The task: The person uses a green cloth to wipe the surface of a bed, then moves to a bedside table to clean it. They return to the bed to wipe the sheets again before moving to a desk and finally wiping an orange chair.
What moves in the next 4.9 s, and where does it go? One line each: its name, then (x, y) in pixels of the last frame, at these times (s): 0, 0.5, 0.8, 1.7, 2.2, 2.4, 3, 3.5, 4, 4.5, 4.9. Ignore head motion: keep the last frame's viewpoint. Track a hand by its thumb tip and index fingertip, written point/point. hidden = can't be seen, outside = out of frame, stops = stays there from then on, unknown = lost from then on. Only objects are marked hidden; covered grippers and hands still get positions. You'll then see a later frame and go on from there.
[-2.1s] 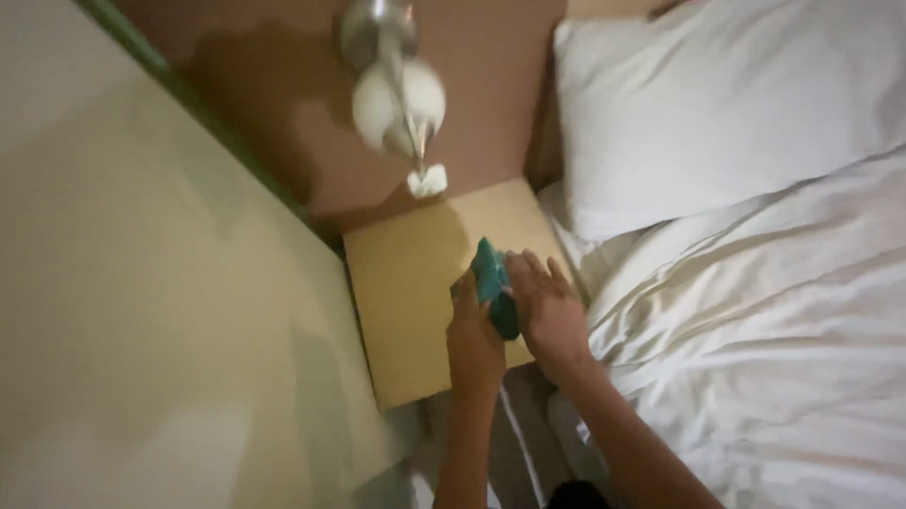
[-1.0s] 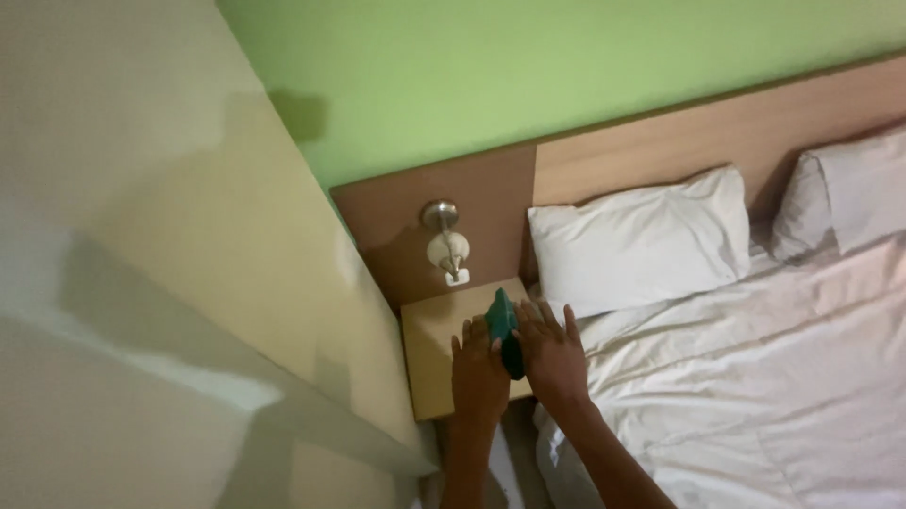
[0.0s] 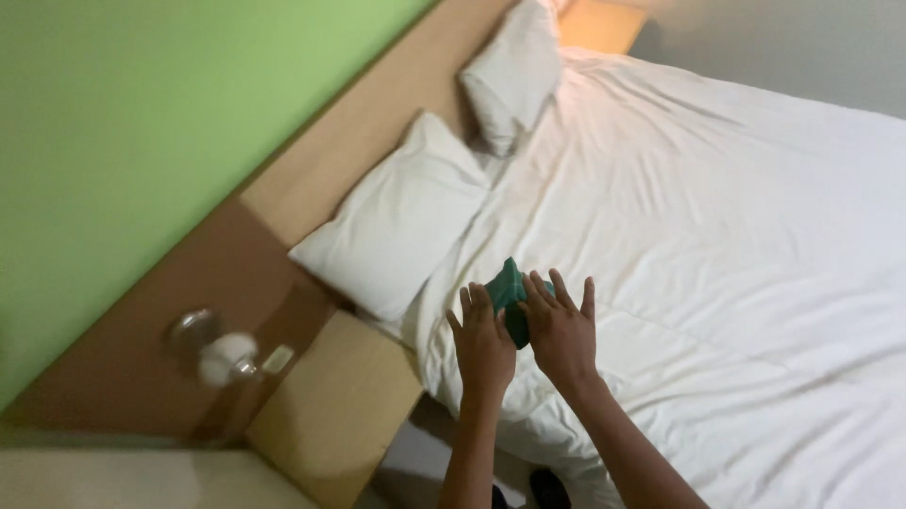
green checked cloth: (511, 297) (605, 234) (663, 182) outside outside outside outside outside outside outside outside
left hand: (500, 312)/(478, 287) (591, 245)/(575, 220) (646, 198)/(634, 174) outside outside outside outside outside outside outside outside
right hand: (530, 311)/(525, 279) (624, 247)/(614, 229) (679, 198)/(682, 170) outside outside outside outside outside outside outside unknown

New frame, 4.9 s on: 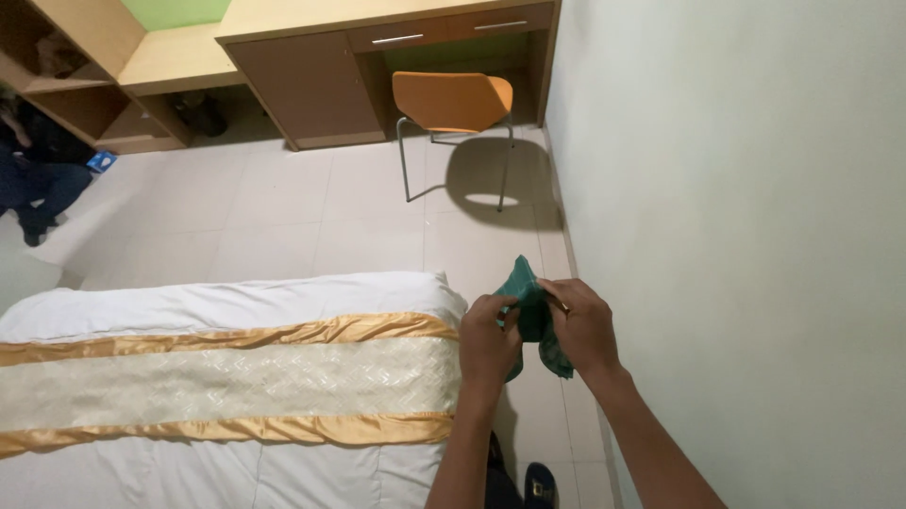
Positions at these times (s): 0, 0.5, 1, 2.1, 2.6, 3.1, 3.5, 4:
green checked cloth: (528, 303) (561, 257) (602, 201) (546, 73) (529, 34) (516, 2) outside outside
left hand: (512, 312)/(511, 300) (547, 262)/(547, 253) (586, 205)/(588, 196) (535, 77)/(537, 68) (520, 37)/(521, 29) (506, 7)/outside outside outside
right hand: (550, 299)/(539, 277) (586, 259)/(571, 238) (621, 199)/(610, 184) (562, 74)/(550, 65) (544, 33)/(532, 24) outside outside outside

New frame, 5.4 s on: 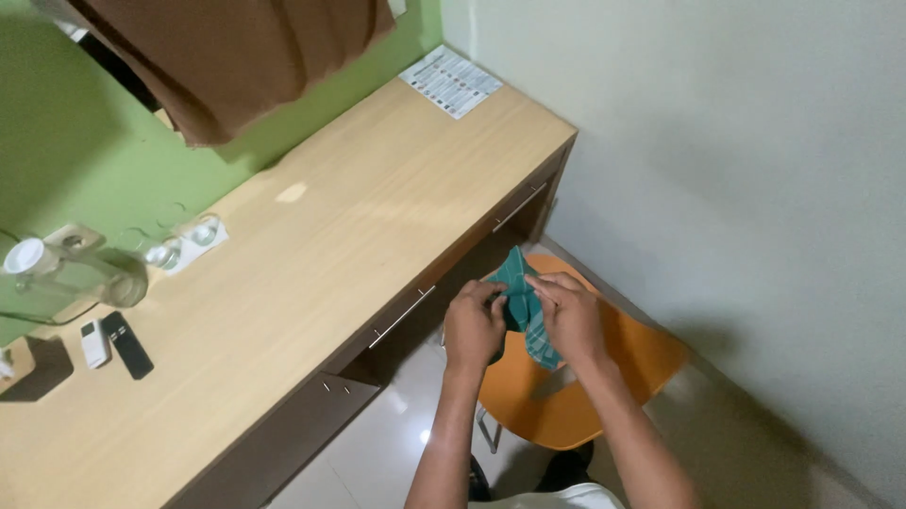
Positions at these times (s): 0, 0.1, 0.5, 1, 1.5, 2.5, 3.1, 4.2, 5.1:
green checked cloth: (520, 297) (529, 301) (571, 307) (611, 294) (604, 296) (589, 328) (603, 322) (605, 326) (588, 329)
left hand: (503, 301)/(504, 288) (512, 303)/(513, 292) (552, 308)/(555, 295) (587, 291)/(595, 279) (580, 286)/(598, 278) (566, 342)/(578, 316) (583, 341)/(594, 328) (585, 344)/(599, 307) (578, 339)/(592, 302)
right hand: (542, 292)/(530, 276) (552, 297)/(540, 281) (594, 305)/(585, 286) (634, 293)/(625, 274) (626, 322)/(628, 298) (598, 370)/(606, 345) (605, 353)/(614, 336) (599, 343)/(631, 333) (601, 340)/(628, 330)

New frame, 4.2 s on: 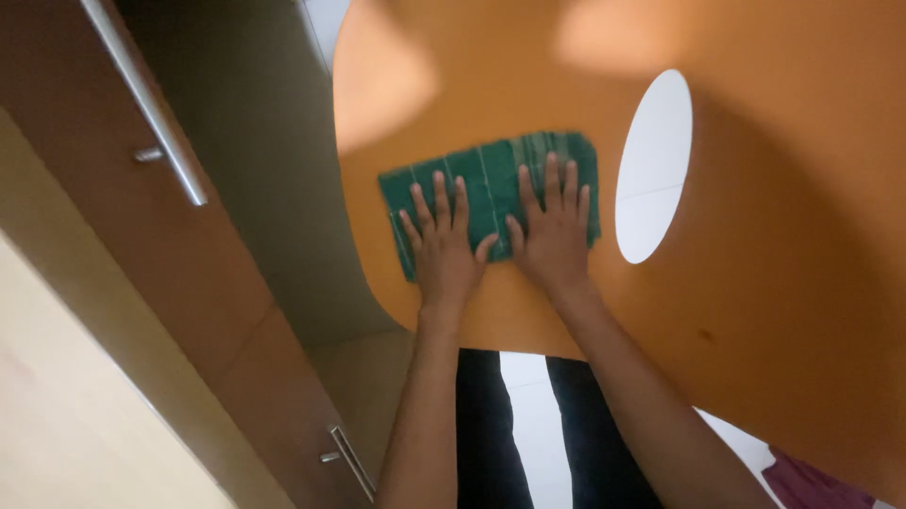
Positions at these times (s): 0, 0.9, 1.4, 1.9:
green checked cloth: (491, 198) (486, 238) (554, 259) (554, 259)
left hand: (496, 242)/(458, 184) (488, 256)/(446, 196) (495, 166)/(426, 83) outside
right hand: (509, 223)/(525, 170) (513, 231)/(524, 177) (551, 126)/(570, 41) outside

